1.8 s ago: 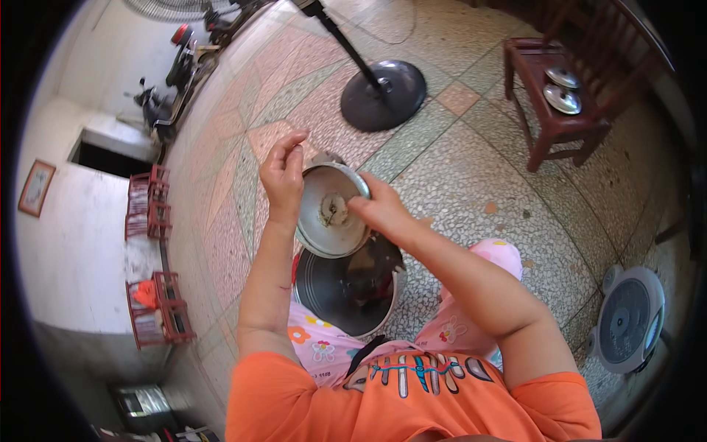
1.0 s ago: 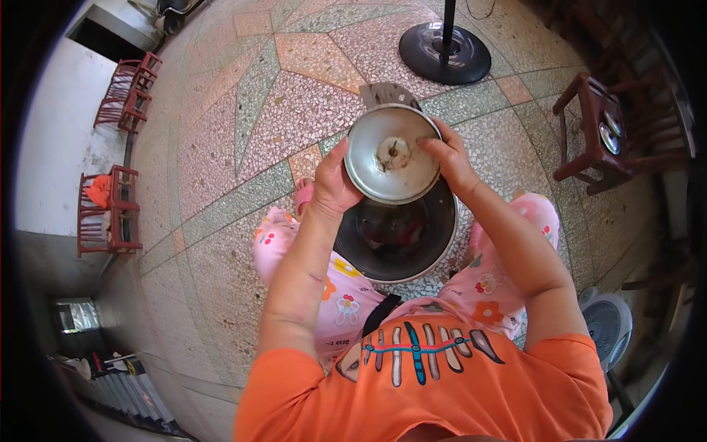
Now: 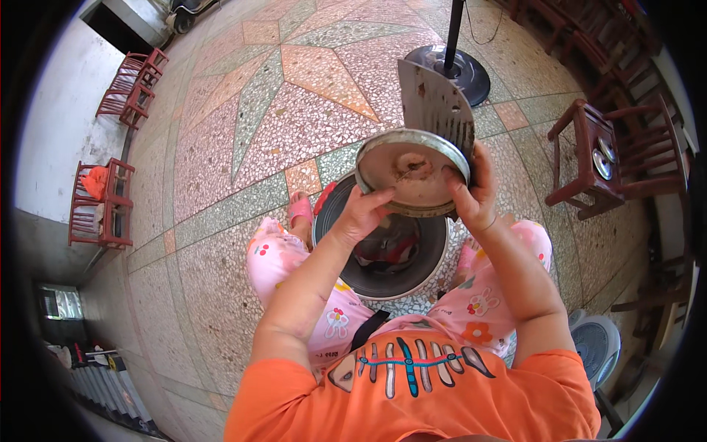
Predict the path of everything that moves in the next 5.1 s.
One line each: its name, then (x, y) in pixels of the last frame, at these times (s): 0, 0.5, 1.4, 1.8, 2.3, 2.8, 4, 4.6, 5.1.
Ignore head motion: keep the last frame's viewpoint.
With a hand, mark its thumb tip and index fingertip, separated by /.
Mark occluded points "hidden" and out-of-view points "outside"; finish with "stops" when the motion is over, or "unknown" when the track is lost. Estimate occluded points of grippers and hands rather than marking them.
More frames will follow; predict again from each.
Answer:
round metal lid: (412, 172) (329, 154) (334, 168) (335, 168) (333, 168) (333, 168) hidden (339, 169) (340, 168)
cleaver with black handle: (439, 110) (462, 119) (398, 192) (400, 188) (400, 188) (399, 187) (396, 191) (395, 192) (400, 185)
left hand: (387, 185)/(393, 162) (312, 166)/(306, 144) (320, 182)/(320, 157) (325, 181)/(320, 156) (318, 182)/(320, 156) (319, 182)/(319, 155) unknown
right hand: (448, 175)/(464, 136) (472, 145)/(466, 144) (420, 190)/(417, 198) stops

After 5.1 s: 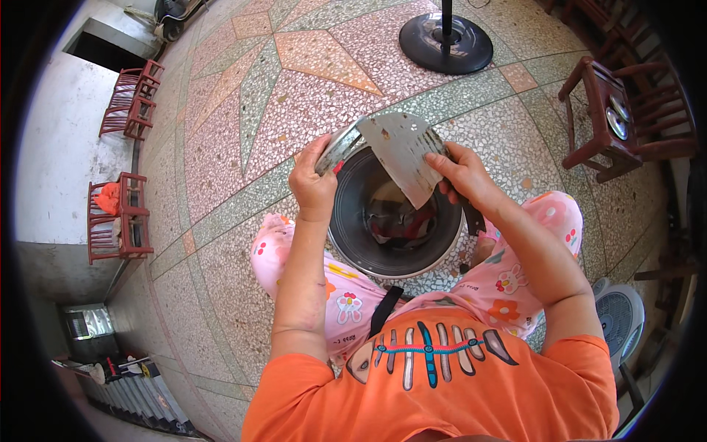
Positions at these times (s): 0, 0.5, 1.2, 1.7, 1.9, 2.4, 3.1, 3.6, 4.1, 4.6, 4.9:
cleaver with black handle: (405, 157) (402, 163) (404, 162) (402, 163) (401, 165) (402, 163) (403, 163) (400, 171) (406, 159) (400, 169) (405, 165)

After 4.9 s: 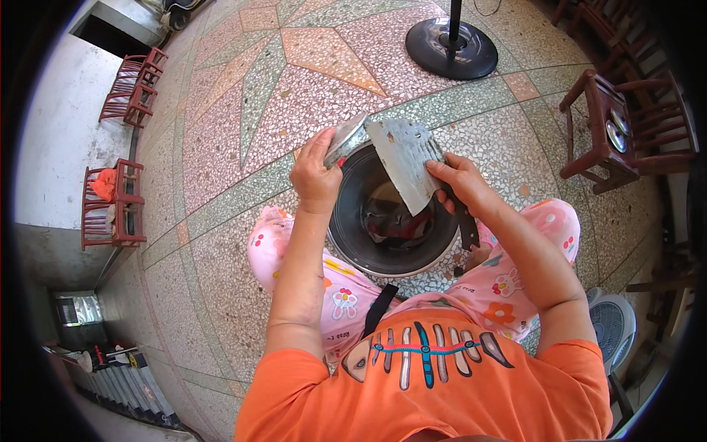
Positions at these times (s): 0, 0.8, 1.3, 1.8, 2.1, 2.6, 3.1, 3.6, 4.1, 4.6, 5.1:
cleaver with black handle: (409, 164) (405, 168) (403, 171) (408, 163) (407, 166) (408, 162) (405, 167) (402, 171) (404, 168) (396, 178) (403, 178)

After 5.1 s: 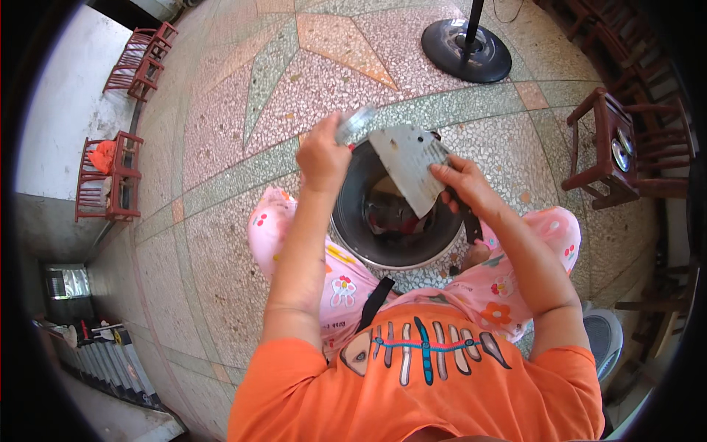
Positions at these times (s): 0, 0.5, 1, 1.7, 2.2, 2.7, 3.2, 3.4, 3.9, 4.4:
round metal lid: (355, 124) (326, 113) (327, 114) (365, 144) (398, 164) (396, 150) (343, 126) (342, 126) (344, 128) (350, 131)
cleaver with black handle: (412, 167) (410, 193) (387, 222) (435, 129) (409, 116) (420, 99) (447, 135) (437, 149) (418, 153) (415, 156)
left hand: (330, 136)/(333, 112) (309, 131)/(307, 106) (313, 131)/(310, 106) (344, 142)/(345, 126) (385, 166)/(383, 134) (376, 153)/(374, 135) (326, 141)/(322, 118) (326, 143)/(324, 118) (330, 144)/(328, 118) (332, 145)/(338, 121)
right hand: (433, 165)/(430, 171) (417, 198)/(417, 194) (415, 234)/(421, 236) (448, 141)/(447, 142) (432, 155)/(433, 159) (436, 144)/(434, 145) (468, 133)/(459, 146) (458, 140)/(448, 157) (441, 158)/(446, 166) (439, 161)/(443, 165)

